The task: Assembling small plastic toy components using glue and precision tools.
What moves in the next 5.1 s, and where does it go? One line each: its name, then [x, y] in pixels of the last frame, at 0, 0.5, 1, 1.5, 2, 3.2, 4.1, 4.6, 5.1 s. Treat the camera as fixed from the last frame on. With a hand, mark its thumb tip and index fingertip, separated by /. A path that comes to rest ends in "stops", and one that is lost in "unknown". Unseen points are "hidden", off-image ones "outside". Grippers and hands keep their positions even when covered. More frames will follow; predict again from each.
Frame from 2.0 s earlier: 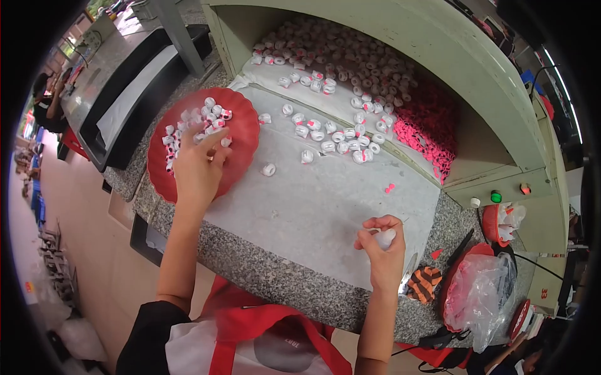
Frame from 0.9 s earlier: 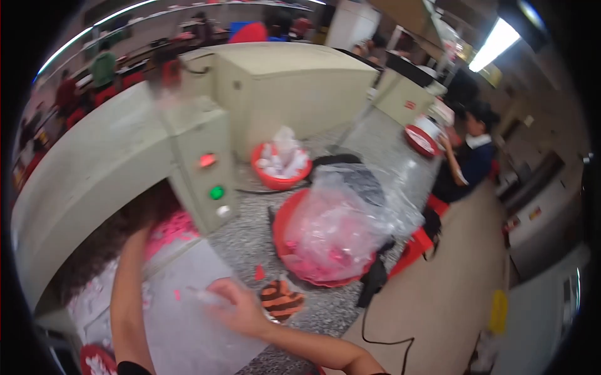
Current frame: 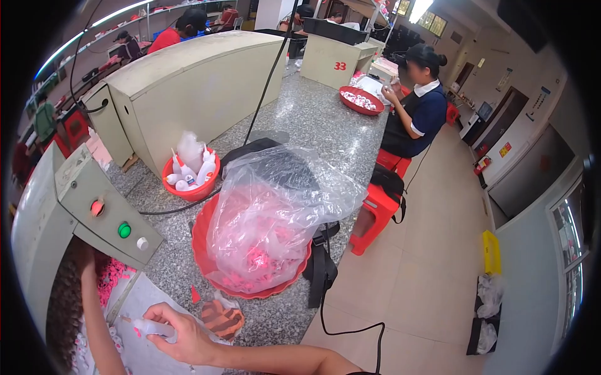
small glue bottle: [154, 328] [155, 317] [170, 310] [153, 329] [142, 352] outside outside outside outside
white toy cat head with pink bow: hidden hidden [125, 370] [130, 366] outside outside stops
left hand: [96, 243]/[92, 244] [157, 319]/[151, 313] [177, 355]/[169, 346] [131, 368]/[125, 364] outside/[141, 371] outside stops
right hand: [151, 336]/[148, 317] [154, 330]/[150, 309] [167, 318]/[166, 300] [156, 342]/[148, 323] [146, 363]/[136, 346] outside outside outside outside

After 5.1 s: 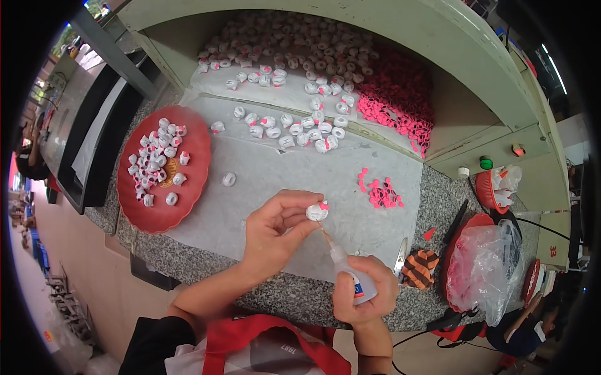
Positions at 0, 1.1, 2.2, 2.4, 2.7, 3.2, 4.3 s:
small glue bottle: [353, 278] [356, 277] [370, 270] [396, 215] [375, 191] [378, 211] [367, 243]
white toy cat head with pink bow: [317, 212] [318, 213] [318, 211] [323, 214] [317, 210] [316, 210] [328, 222]
left hand: [314, 226]/[314, 199] [314, 227]/[317, 197] [312, 226]/[315, 197] [319, 226]/[322, 200] [313, 224]/[315, 197] [313, 222]/[315, 196] [319, 230]/[329, 212]
right hand: [341, 271]/[355, 257] [345, 271]/[358, 255] [361, 263]/[376, 248] [385, 213]/[393, 196] [369, 192]/[379, 189] [369, 215]/[381, 206] [338, 232]/[346, 228]

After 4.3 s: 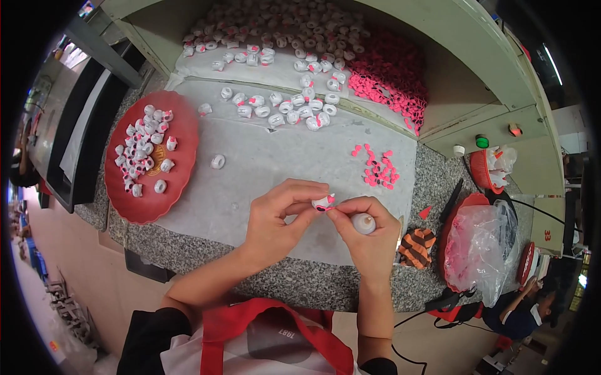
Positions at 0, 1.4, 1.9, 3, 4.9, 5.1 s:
small glue bottle: [363, 223] [374, 219] [357, 209] [374, 244] [433, 179] [433, 179]
white toy cat head with pink bow: [322, 202] [331, 213] [322, 203] hidden [330, 209] [330, 208]
orange and brown striped cloth: [417, 247] [417, 247] [417, 247] [341, 249] [388, 204] [388, 204]
black utility knife: [452, 200] [452, 200] [452, 200] [452, 200] [455, 178] [482, 194]
left hand: [314, 210]/[323, 191] [323, 226]/[323, 203] [318, 216]/[315, 190] [321, 232]/[332, 225] [318, 211]/[333, 195] [318, 210]/[331, 193]
right hand: [333, 212]/[341, 207] [337, 217]/[347, 205] [329, 206]/[338, 200] [342, 235]/[350, 228] [456, 182]/[459, 184] [485, 187]/[486, 188]

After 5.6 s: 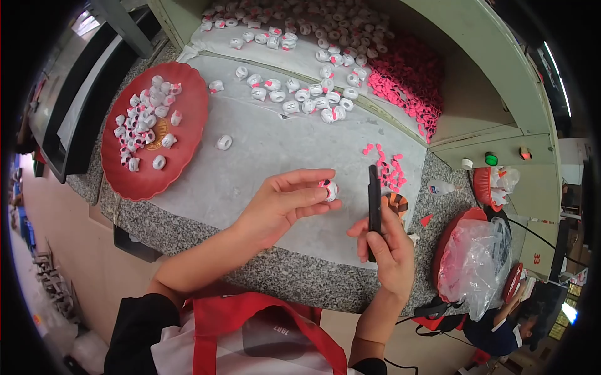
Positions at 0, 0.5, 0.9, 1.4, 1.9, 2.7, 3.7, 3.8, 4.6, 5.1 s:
white toy cat head with pink bow: [329, 190] [322, 179] [316, 173] [319, 186] [328, 207] [327, 224] stops
single pair of pink toy sunglasses: [325, 187] [318, 177] [312, 169] [316, 182] [327, 205] [329, 221] stops
black utility knife: [374, 208] [376, 200] [374, 201] [382, 210] [390, 227] [403, 253] stops
left hand: [319, 191]/[331, 173] [311, 178]/[322, 164] [305, 170]/[317, 156] [306, 182]/[323, 167] [319, 204]/[332, 193] [322, 222]/[334, 210] [323, 223]/[335, 211] stops
right hand: [375, 227]/[381, 193] [367, 226]/[373, 192] [376, 227]/[369, 200] [381, 217]/[387, 191] [351, 217]/[355, 207] [313, 241]/[349, 241] stops

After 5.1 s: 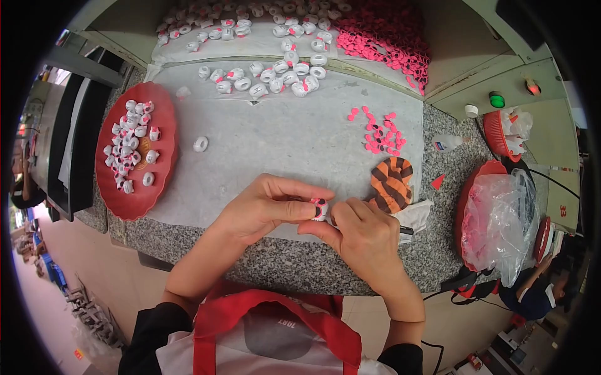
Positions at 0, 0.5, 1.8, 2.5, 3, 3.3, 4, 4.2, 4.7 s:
black utility knife: [406, 231] [405, 229] [404, 232] [407, 230] [408, 228] [407, 229] [409, 233] [407, 239] [344, 206]
left hand: [312, 210]/[325, 194] [311, 210]/[326, 194] [311, 212]/[327, 195] [309, 214]/[325, 198] [308, 217]/[325, 203] [308, 216]/[326, 203] [313, 217]/[330, 197] [312, 212]/[328, 193] [309, 195]/[325, 184]

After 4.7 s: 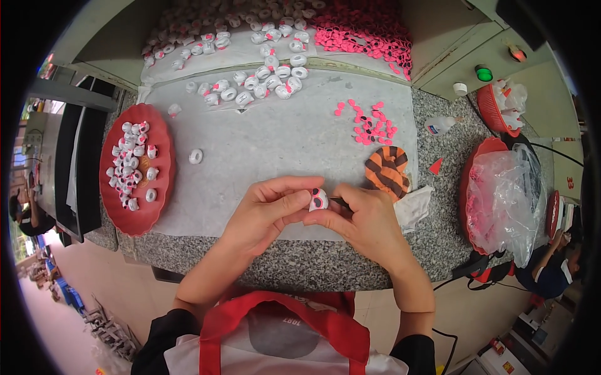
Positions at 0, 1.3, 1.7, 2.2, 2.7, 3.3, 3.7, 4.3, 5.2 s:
white toy cat head with pink bow: [317, 200] [381, 226] [398, 225] [352, 214] [328, 215] [319, 212] stops
single pair of pink toy sunglasses: [316, 198] [384, 224] [400, 222] [352, 211] [331, 215] [324, 209] [323, 212] stops
orange and brown striped cloth: [387, 171] [387, 171] [381, 174] [333, 174] [315, 227] stops
black utility knife: [339, 202] [410, 235] [422, 239] [384, 236] [415, 230] stops
left hand: [302, 194]/[317, 181] [342, 175]/[352, 162] [375, 187]/[377, 174] [329, 208]/[338, 175] [317, 210]/[332, 201] [315, 209]/[326, 197] stops
right hand: [310, 220]/[341, 210] [372, 241]/[384, 213] [388, 242]/[399, 217] [352, 224]/[365, 203] [320, 230]/[354, 219] [319, 226]/[344, 214] [310, 231]/[344, 219] stops

